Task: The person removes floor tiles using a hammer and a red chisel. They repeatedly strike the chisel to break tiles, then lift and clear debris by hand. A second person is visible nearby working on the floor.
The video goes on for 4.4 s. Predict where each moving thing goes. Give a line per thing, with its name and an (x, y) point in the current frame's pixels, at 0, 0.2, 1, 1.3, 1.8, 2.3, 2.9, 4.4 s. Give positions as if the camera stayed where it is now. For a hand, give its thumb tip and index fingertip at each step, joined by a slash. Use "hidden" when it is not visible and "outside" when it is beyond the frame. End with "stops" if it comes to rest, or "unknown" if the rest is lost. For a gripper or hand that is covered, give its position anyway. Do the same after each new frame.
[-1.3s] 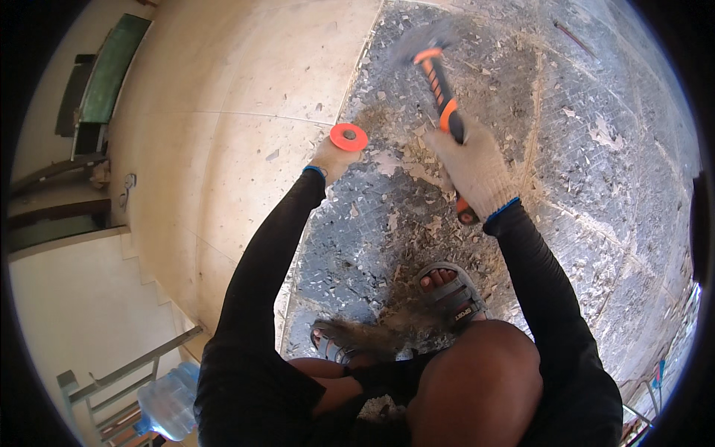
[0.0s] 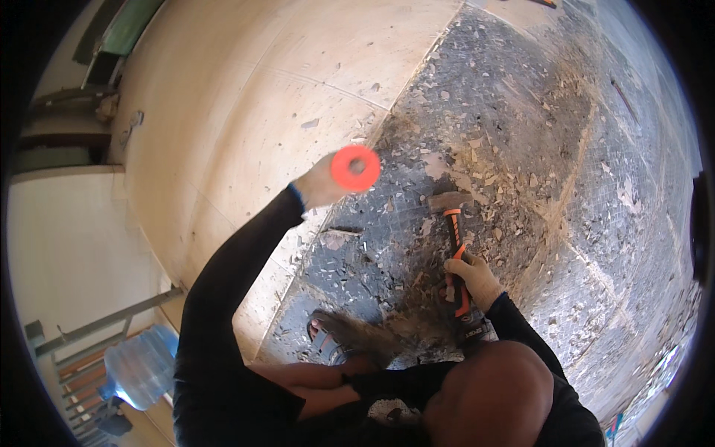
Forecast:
hammer with orange and black handle: (454, 237) (453, 236) (438, 115) (466, 110) (439, 221) (439, 218) (439, 215) (440, 226)
chisel with red hand guard: (354, 170) (377, 115) (402, 119) (391, 126) (359, 274) (369, 328) stops
long thin tile shard: (345, 229) (345, 229) (345, 229) (345, 229) (345, 229) (348, 234) (352, 246) hidden
left hand: (368, 175)/(370, 163) (395, 129)/(392, 121) (405, 133)/(402, 123) (392, 146)/(391, 137) (366, 287)/(361, 272) (340, 254)/(342, 235) (345, 252)/(337, 244) (390, 314)/(400, 298)
right hand: (446, 266)/(445, 268) (449, 261)/(447, 264) (451, 156)/(466, 157) (469, 158)/(479, 165) (456, 251)/(465, 231) (394, 202)/(393, 201) (372, 211)/(373, 211) (471, 259)/(465, 257)

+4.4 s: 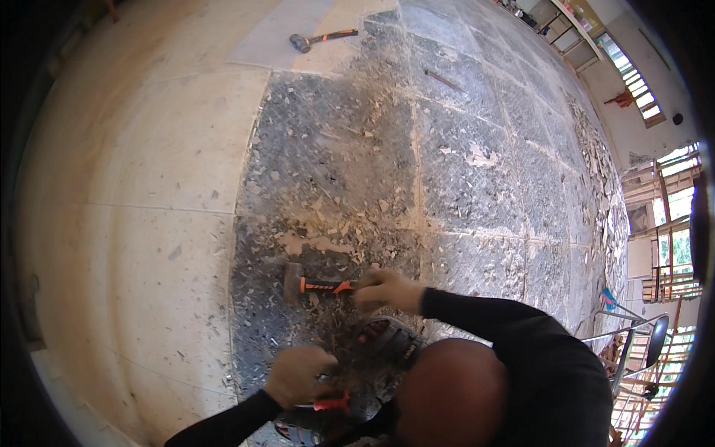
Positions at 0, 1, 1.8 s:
chisel with red hand guard: (328, 405) (312, 309) (317, 304)
left hand: (331, 382)/(329, 365) (337, 330)/(315, 295) (357, 328)/(329, 300)
right hand: (366, 300)/(361, 301) (329, 303)/(322, 281) (335, 301)/(326, 287)

